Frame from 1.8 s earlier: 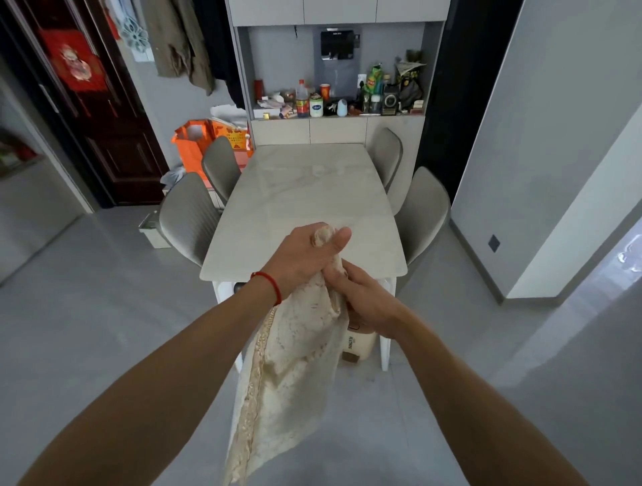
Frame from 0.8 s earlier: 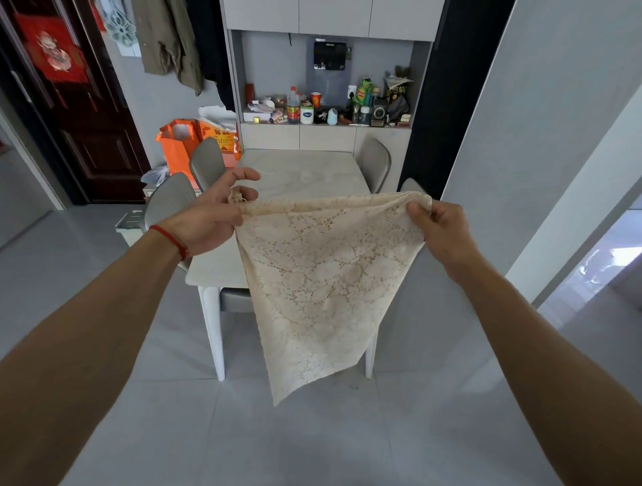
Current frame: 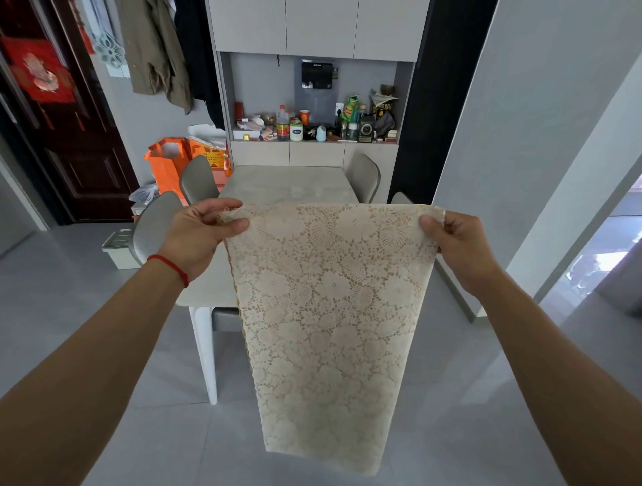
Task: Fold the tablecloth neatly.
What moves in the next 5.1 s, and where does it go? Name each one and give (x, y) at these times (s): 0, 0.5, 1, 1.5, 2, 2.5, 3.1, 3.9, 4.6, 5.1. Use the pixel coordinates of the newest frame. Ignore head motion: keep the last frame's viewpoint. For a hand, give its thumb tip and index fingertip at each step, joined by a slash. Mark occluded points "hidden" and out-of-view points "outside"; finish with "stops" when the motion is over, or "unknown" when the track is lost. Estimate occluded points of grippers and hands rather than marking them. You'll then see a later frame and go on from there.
cream lace tablecloth: (329, 321) (328, 312) (329, 273) (319, 269) (308, 336) (347, 313) (319, 347) (313, 304) (324, 281) (331, 287)
left hand: (246, 225)/(241, 204) (250, 224)/(245, 226) (247, 168)/(245, 169) (248, 237)/(256, 237) (272, 239)/(275, 240) (265, 267)/(265, 261) (247, 285)/(227, 270) (237, 246)/(243, 222) (232, 230)/(224, 221) (249, 239)/(257, 226)
right hand: (424, 218)/(414, 221) (433, 227)/(420, 231) (453, 180)/(440, 182) (390, 219)/(389, 224) (388, 304)/(385, 298) (414, 244)/(405, 246) (392, 285)/(397, 287) (410, 246)/(395, 230) (418, 204)/(421, 199) (406, 215)/(402, 218)

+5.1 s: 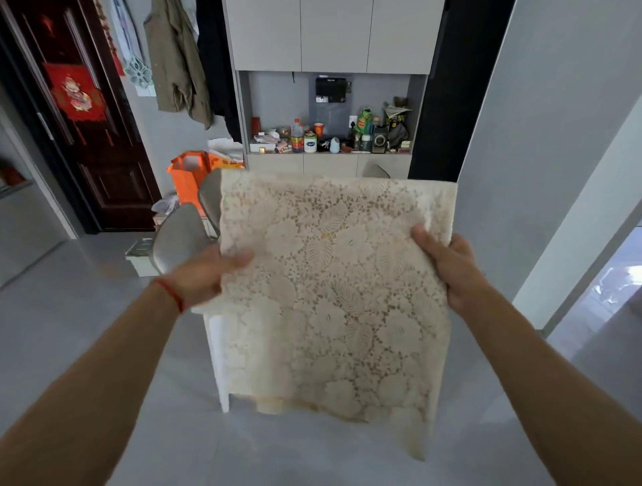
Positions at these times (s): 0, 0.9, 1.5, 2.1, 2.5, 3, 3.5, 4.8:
cream lace tablecloth: (336, 299) (323, 376) (314, 345) (323, 382) (338, 363) (334, 394) (337, 339) (226, 466)
left hand: (257, 251)/(266, 238) (267, 346)/(249, 321) (242, 348)/(237, 336) (299, 377)/(308, 361) (310, 344)/(316, 335) (309, 362)/(317, 353) (297, 335)/(309, 314) outside/(173, 483)
right hand: (409, 229)/(407, 231) (398, 350)/(407, 324) (386, 297)/(386, 296) (380, 351)/(373, 341) (413, 310)/(361, 330) (369, 371)/(362, 358) (370, 334)/(368, 315) (272, 410)/(260, 414)

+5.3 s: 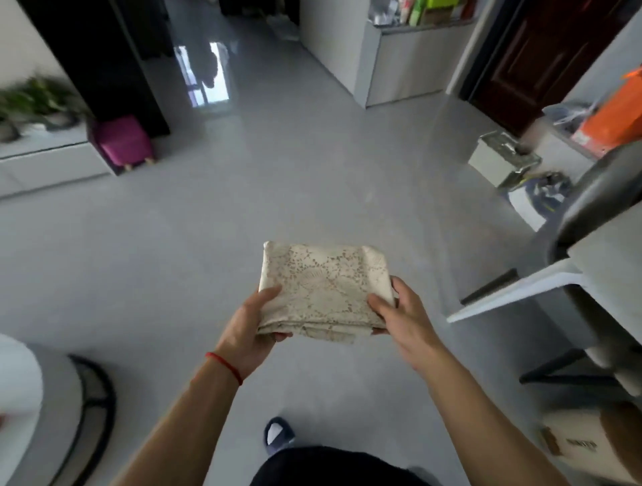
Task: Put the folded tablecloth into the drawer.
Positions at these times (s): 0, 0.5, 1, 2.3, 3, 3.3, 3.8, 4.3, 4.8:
cream lace tablecloth: (323, 289) (151, 190) (10, 133) (37, 136) (43, 146) stops
grey cabinet drawer: (55, 168) (55, 168) (55, 168) (55, 168) (55, 168) (55, 168) (55, 168) (68, 168) (39, 163)
left hand: (283, 289)/(295, 294) (122, 199)/(130, 198) outside (7, 140)/(9, 134) (18, 177)/(35, 183) (25, 186)/(36, 192) (31, 171)/(37, 168) (20, 184)/(28, 173) (36, 170)/(30, 174)
right hand: (369, 296)/(370, 281) (183, 177)/(184, 171) (36, 116)/(33, 108) (52, 130)/(52, 130) (98, 172)/(91, 173) (105, 170)/(97, 173) (86, 172)/(86, 174) (86, 177)/(88, 173) (43, 165)/(40, 168)

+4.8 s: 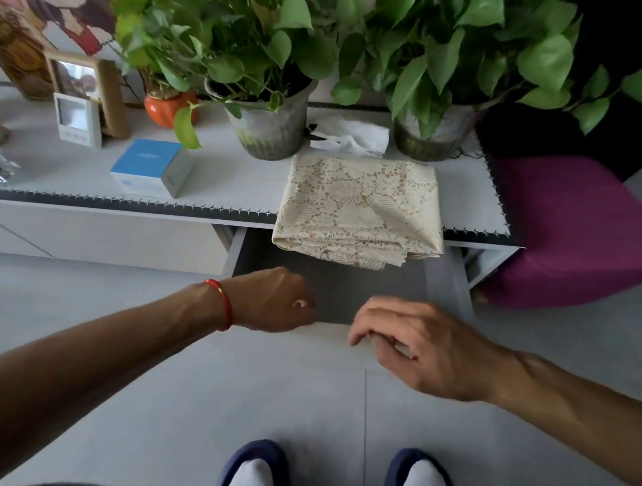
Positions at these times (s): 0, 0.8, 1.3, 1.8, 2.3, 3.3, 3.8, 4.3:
cream lace tablecloth: (359, 208) (359, 208) (363, 215) (348, 336) (341, 322) (353, 258) hidden hidden
grey cabinet drawer: (346, 296) (340, 343) (340, 343) (340, 343) (340, 343) (351, 289) (357, 272) (354, 261)
left hand: (314, 304)/(292, 314) (311, 182)/(303, 196) (309, 205)/(294, 182) (296, 322)/(291, 294) (310, 332)/(309, 295) (328, 298)/(332, 243) (313, 266)/(331, 195) (315, 241)/(331, 191)
right hand: (370, 335)/(355, 344) (403, 200)/(406, 190) (410, 181)/(425, 199) (385, 311)/(406, 301) (385, 327)/(388, 295) (383, 295)/(377, 271) (390, 272)/(403, 203) (390, 248)/(406, 208)

